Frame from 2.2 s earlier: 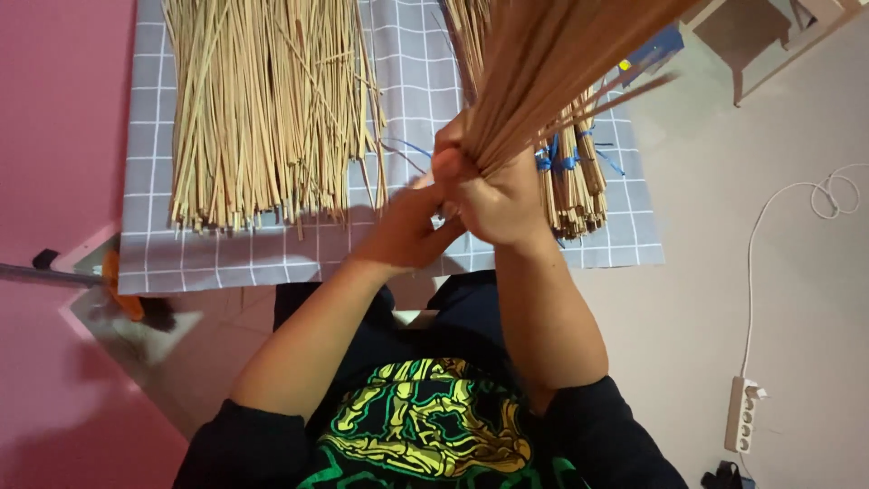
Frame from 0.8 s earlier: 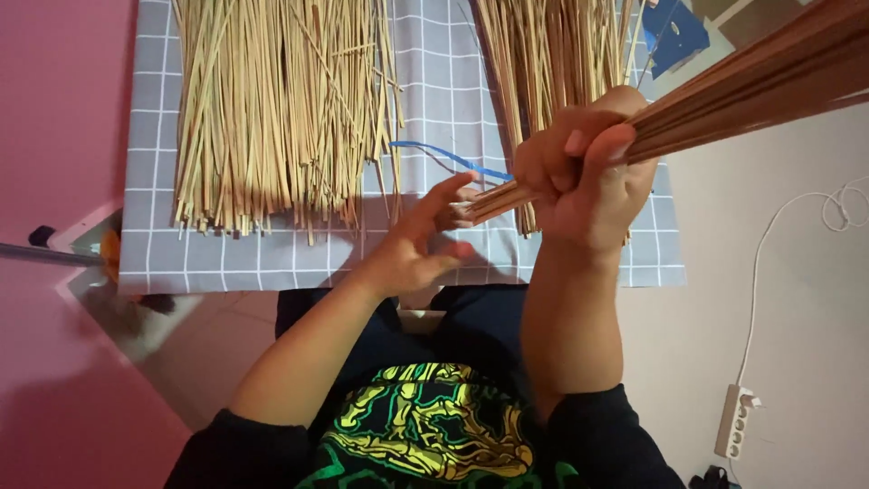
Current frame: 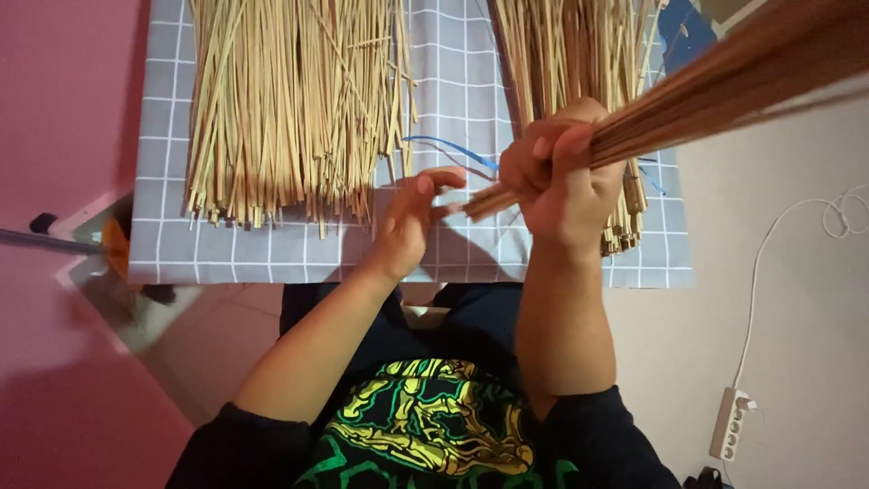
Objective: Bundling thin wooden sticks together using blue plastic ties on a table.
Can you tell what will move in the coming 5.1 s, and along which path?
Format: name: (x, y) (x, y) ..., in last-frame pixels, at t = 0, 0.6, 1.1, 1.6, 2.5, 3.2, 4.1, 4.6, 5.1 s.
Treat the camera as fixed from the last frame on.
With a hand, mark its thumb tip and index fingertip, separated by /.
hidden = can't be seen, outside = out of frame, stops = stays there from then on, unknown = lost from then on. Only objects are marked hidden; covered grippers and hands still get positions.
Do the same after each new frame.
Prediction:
bundle of thin wooden sticks: (659, 120) (616, 119) (561, 95) (521, 86) (522, 97) (379, 105) (346, 110) (238, 185) (235, 195)
left hand: (420, 177)/(462, 177) (502, 220)/(503, 219) (496, 208)/(486, 203) (506, 179)/(480, 181) (477, 238)/(492, 263) (447, 207)/(457, 214) (415, 166)/(424, 223) (329, 178)/(380, 225) (317, 184)/(368, 231)
right hand: (588, 130)/(547, 147) (508, 160)/(491, 181) (466, 156)/(467, 170) (448, 172)/(446, 189) (486, 143)/(473, 182) (449, 254)/(443, 233) (456, 263)/(439, 265) (532, 276)/(523, 223) (485, 258)/(526, 215)

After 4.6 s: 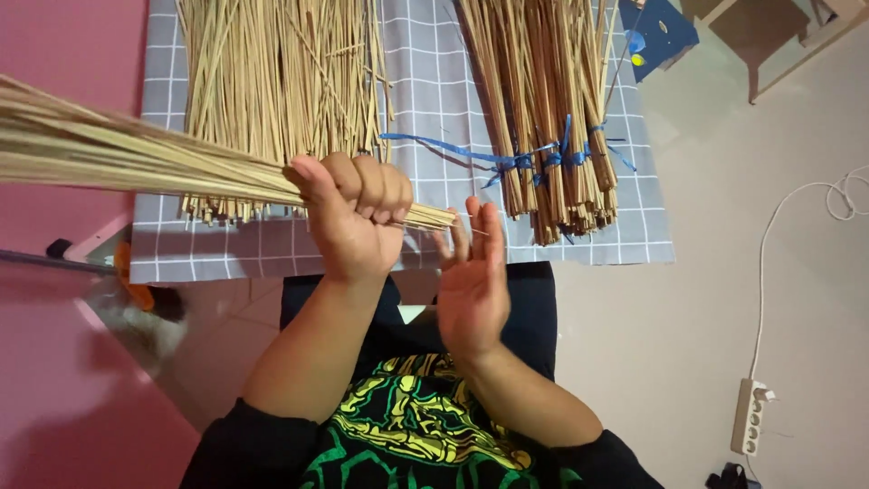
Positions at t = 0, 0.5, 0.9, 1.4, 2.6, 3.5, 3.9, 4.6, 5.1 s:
bundle of thin wooden sticks: (210, 170) (208, 180) (198, 184) (147, 203) (229, 88) (275, 58) (319, 65) (512, 129) (464, 135)
blue plastic tie: hidden hidden hidden hidden hidden hidden (399, 34) (393, 226) (395, 233)
left hand: (293, 161)/(346, 205) (284, 168)/(336, 211) (271, 170)/(326, 213) (213, 186)/(279, 226) (284, 181)/(295, 228) (320, 187)/(328, 223) (288, 172)/(355, 212) (425, 227)/(428, 253) (433, 249)/(424, 270)
right hand: (500, 251)/(491, 204) (454, 237)/(491, 194) (446, 230)/(448, 218) (430, 233)/(420, 232) (347, 7)/(367, 33) outside (408, 42)/(408, 55) (403, 225)/(395, 221) (408, 203)/(413, 234)

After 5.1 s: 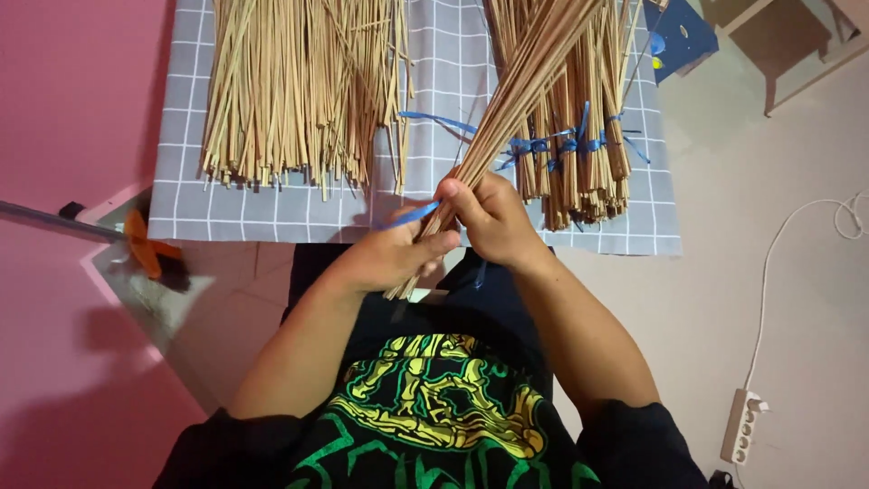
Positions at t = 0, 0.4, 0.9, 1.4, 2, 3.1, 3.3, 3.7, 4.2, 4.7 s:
bundle of thin wooden sticks: (505, 115) (517, 84) (496, 90) (512, 93) (479, 101) (578, 128) (605, 140) (654, 152) (470, 128) (455, 124)
blue plastic tie: (428, 211) (446, 152) (450, 125) (469, 124) (506, 222) (432, 225) (424, 230) (437, 249) (417, 222) (405, 207)
left hand: (465, 229)/(452, 251) (489, 173)/(469, 196) (497, 155)/(470, 170) (474, 187)/(456, 201) (448, 174)/(454, 212) (455, 213)/(457, 217) (450, 228)/(441, 233) (451, 248)/(446, 240) (404, 209)/(432, 239) (396, 196)/(412, 236)
right hand: (444, 181)/(445, 214) (470, 121)/(470, 139) (463, 104)/(492, 136) (494, 92)/(483, 118) (471, 134)/(430, 153) (474, 198)/(469, 207) (467, 199)/(470, 214) (449, 216)/(463, 223) (537, 198)/(540, 162) (453, 241)/(449, 239)

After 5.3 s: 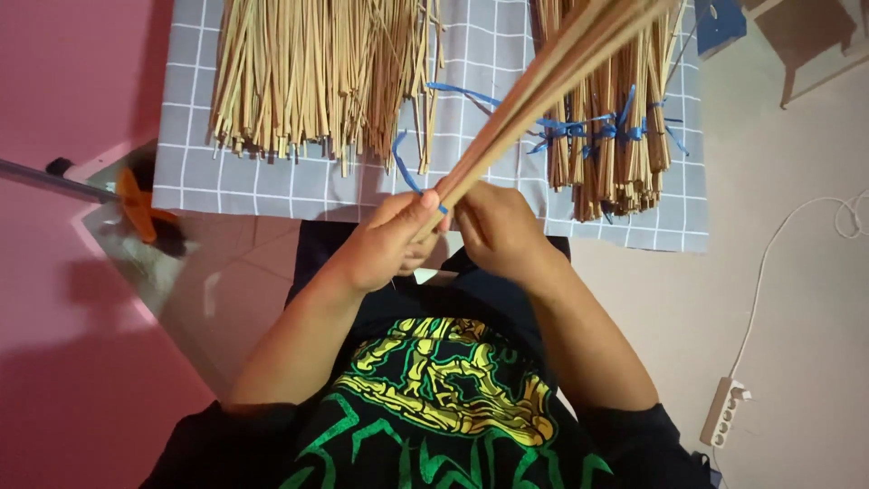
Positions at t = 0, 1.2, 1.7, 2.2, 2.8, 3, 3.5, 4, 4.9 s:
bundle of thin wooden sticks: (516, 115) (533, 98) (519, 93) (510, 98) (551, 114) (545, 112) (479, 128) (476, 120) (477, 136)
blue plastic tie: (434, 202) (434, 178) (444, 196) (448, 187) (454, 198) (457, 193) (462, 188) (451, 178) (459, 173)
left hand: (432, 188)/(441, 232) (446, 177)/(455, 185) (448, 210)/(453, 224) (457, 204)/(453, 219) (458, 206)/(454, 196) (457, 213)/(459, 208) (461, 208)/(470, 206) (462, 185)/(463, 200) (461, 186)/(462, 182)
right hand: (452, 206)/(446, 214) (479, 198)/(472, 213) (481, 208)/(461, 217) (457, 201)/(454, 190) (460, 191)/(464, 180) (460, 195)/(461, 186) (467, 186)/(483, 156) (462, 188)/(466, 171) (461, 183)/(452, 177)

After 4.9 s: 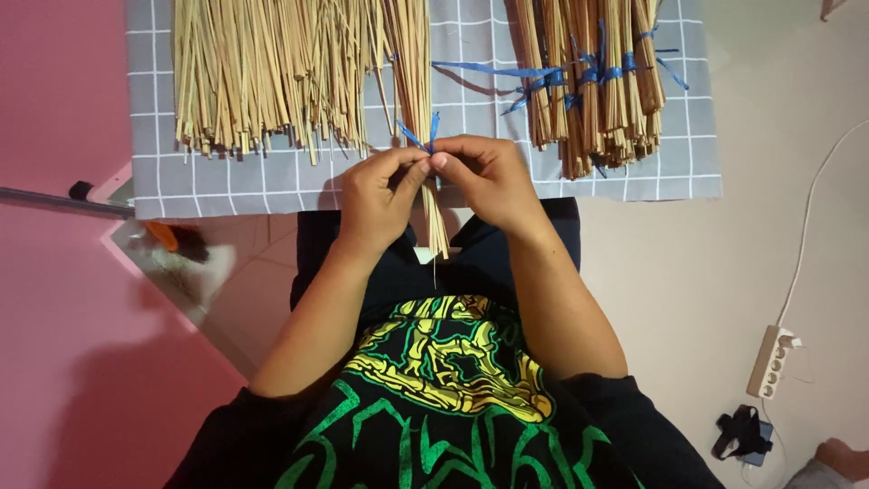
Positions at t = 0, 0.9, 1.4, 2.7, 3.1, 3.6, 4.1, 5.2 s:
bundle of thin wooden sticks: (414, 88) (414, 88) (414, 88) (414, 88) (414, 88) (414, 88) (420, 94) (700, 21)
blue plastic tie: (428, 147) (435, 158) (436, 151) (423, 171) (426, 178) (424, 183) (428, 181) (693, 50)
left hand: (431, 160)/(432, 156) (425, 166)/(436, 150) (429, 170)/(434, 161) (408, 141)/(408, 112) (405, 136)/(401, 108) (401, 136)/(398, 106) (403, 128)/(387, 98) (388, 128)/(396, 118)
right hand: (432, 156)/(422, 151) (440, 169)/(429, 164) (440, 162)/(431, 159) (433, 187)/(428, 185) (439, 198)/(436, 195) (447, 208)/(435, 208) (447, 232)/(423, 234) (672, 126)/(677, 99)

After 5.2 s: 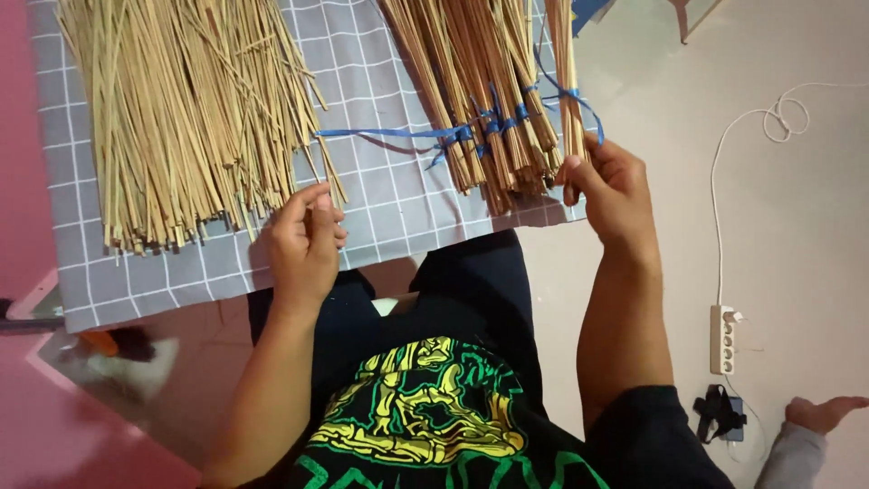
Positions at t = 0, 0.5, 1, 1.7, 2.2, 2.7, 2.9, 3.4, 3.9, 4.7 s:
bundle of thin wooden sticks: (566, 75) (523, 85) (533, 97) stops
blue plastic tie: (572, 94) (534, 102) stops
blue plastic tie: (387, 132) (387, 132) (387, 132) (462, 70) (457, 77) (452, 84) (450, 87) (414, 250) (348, 249) (383, 20)
left hand: (321, 198)/(328, 187) (324, 200)/(332, 191) (327, 202)/(333, 194) (444, 62)/(439, 50) unknown
right hand: (569, 157)/(568, 135) (525, 150)/(530, 119) (582, 144)/(569, 143) (425, 291)/(422, 296) (424, 287)/(418, 290) (425, 280)/(426, 288) (423, 279)/(424, 287) (430, 297)/(428, 273) (431, 209)/(419, 214) (370, 171)/(363, 138)

